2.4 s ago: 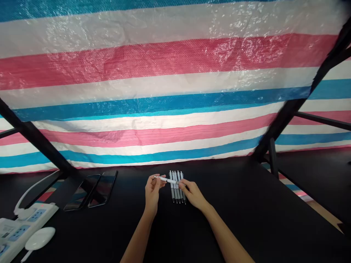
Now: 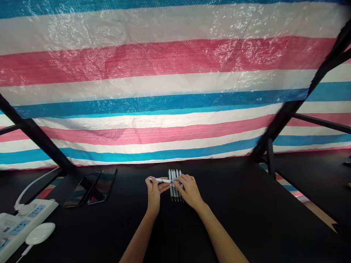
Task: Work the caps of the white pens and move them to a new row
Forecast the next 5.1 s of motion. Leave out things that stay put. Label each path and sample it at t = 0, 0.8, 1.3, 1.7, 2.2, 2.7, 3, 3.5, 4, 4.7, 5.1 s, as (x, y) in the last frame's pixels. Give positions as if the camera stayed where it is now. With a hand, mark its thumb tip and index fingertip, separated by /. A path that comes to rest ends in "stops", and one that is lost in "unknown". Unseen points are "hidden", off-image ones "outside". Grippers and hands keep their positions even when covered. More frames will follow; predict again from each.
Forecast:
white pen with grey grip: (166, 181) (157, 180) (154, 179) (157, 180) (164, 180) stops
left hand: (155, 175)/(155, 179) (146, 174)/(146, 178) (142, 174)/(143, 178) (145, 174)/(146, 178) (161, 175)/(154, 177) (164, 176)/(157, 177) (164, 176)/(157, 176) (162, 175)/(155, 176) stops
right hand: (175, 183)/(174, 182) (178, 181)/(178, 181) (181, 178)/(181, 178) (181, 179)/(180, 179) (177, 182)/(176, 182) (176, 183)/(175, 182) (177, 181)/(176, 186) (177, 182)/(176, 183) (178, 182)/(178, 182) (179, 179)/(177, 185) (179, 179)/(178, 182)

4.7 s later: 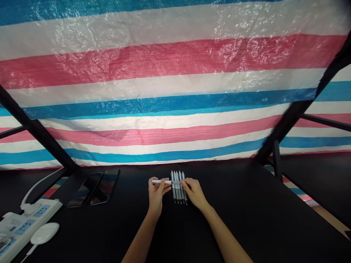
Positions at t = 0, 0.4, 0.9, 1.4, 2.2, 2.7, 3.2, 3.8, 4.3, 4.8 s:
right hand: (182, 181)/(180, 186) (182, 180)/(181, 184) (181, 182)/(180, 186) (182, 181)/(181, 187) (181, 182)/(181, 189) (181, 181)/(181, 190) (181, 182)/(180, 190) (178, 183)/(177, 183) (178, 185)/(176, 185) (176, 187)/(178, 194)

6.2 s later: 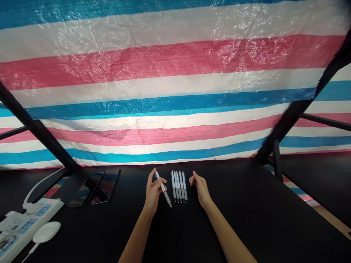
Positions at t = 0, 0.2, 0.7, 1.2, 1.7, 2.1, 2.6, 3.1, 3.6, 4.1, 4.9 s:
white pen with grey grip: (163, 188) (163, 189) (164, 191) (163, 190) (164, 191) (159, 191) (154, 183) (153, 183) (152, 187) stops
left hand: (162, 176)/(156, 167) (163, 177)/(158, 168) (163, 177)/(160, 169) (163, 177)/(159, 169) (164, 178)/(162, 170) (162, 179)/(155, 169) (155, 183)/(154, 176) (155, 182)/(153, 177) (171, 185)/(171, 183) (173, 188)/(176, 186) (171, 189)/(173, 192)
right hand: (193, 171)/(192, 184) (193, 171)/(192, 184) (192, 171)/(192, 184) (192, 172)/(192, 185) (189, 173)/(190, 186) (184, 179)/(186, 186) (183, 186)/(182, 188) stops

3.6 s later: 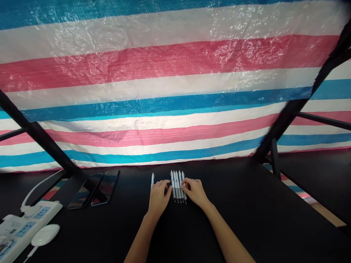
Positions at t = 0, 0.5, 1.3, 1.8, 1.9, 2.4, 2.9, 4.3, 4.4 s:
white pen with grey grip: (173, 187) (173, 187) (168, 189) (167, 182) (169, 182) (170, 180) (171, 180) (174, 186) (173, 187)
left hand: (170, 186)/(171, 183) (172, 189)/(176, 186) (170, 189)/(172, 192) (172, 184)/(171, 183) (171, 183)/(170, 179) (160, 178)/(162, 179) (159, 176)/(161, 181) (165, 179)/(163, 180) (166, 179)/(164, 182)
right hand: (183, 185)/(182, 187) (183, 185)/(182, 187) (183, 184)/(182, 186) (174, 189)/(172, 188) (176, 186)/(173, 185) (184, 178)/(183, 188) (183, 180)/(180, 183) (185, 179)/(187, 192) (184, 180)/(186, 193)

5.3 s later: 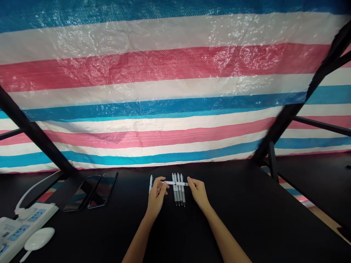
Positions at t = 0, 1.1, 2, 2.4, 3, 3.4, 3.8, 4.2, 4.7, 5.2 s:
white pen with grey grip: (173, 183) (174, 183) (174, 184) (173, 184) (169, 182) stops
left hand: (165, 182)/(167, 180) (162, 180)/(164, 184) (163, 181)/(164, 189) (160, 179)/(162, 191) (156, 178)/(157, 191) (154, 178)/(155, 191) stops
right hand: (188, 177)/(196, 188) (189, 177)/(196, 188) (189, 177)/(196, 188) (187, 178)/(194, 190) (183, 182)/(181, 183) (182, 184)/(178, 182) (185, 181)/(182, 180) (194, 176)/(191, 177) (194, 176)/(191, 177) (191, 177)/(189, 178)

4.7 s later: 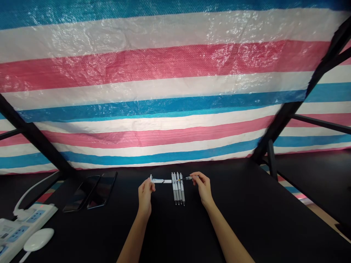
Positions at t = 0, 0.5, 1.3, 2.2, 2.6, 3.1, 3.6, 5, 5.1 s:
white pen with grey grip: (165, 181) (166, 182) (169, 181) (174, 182) stops
left hand: (151, 177)/(150, 190) (152, 177)/(152, 190) (157, 177)/(156, 189) (163, 180)/(164, 189) (166, 184)/(167, 183) (164, 182)/(166, 183) (163, 182)/(165, 182) (163, 181)/(161, 180) (163, 181)/(161, 180)
right hand: (193, 175)/(190, 176) (190, 176)/(188, 177) (183, 180)/(181, 179) (188, 175)/(183, 175) stops

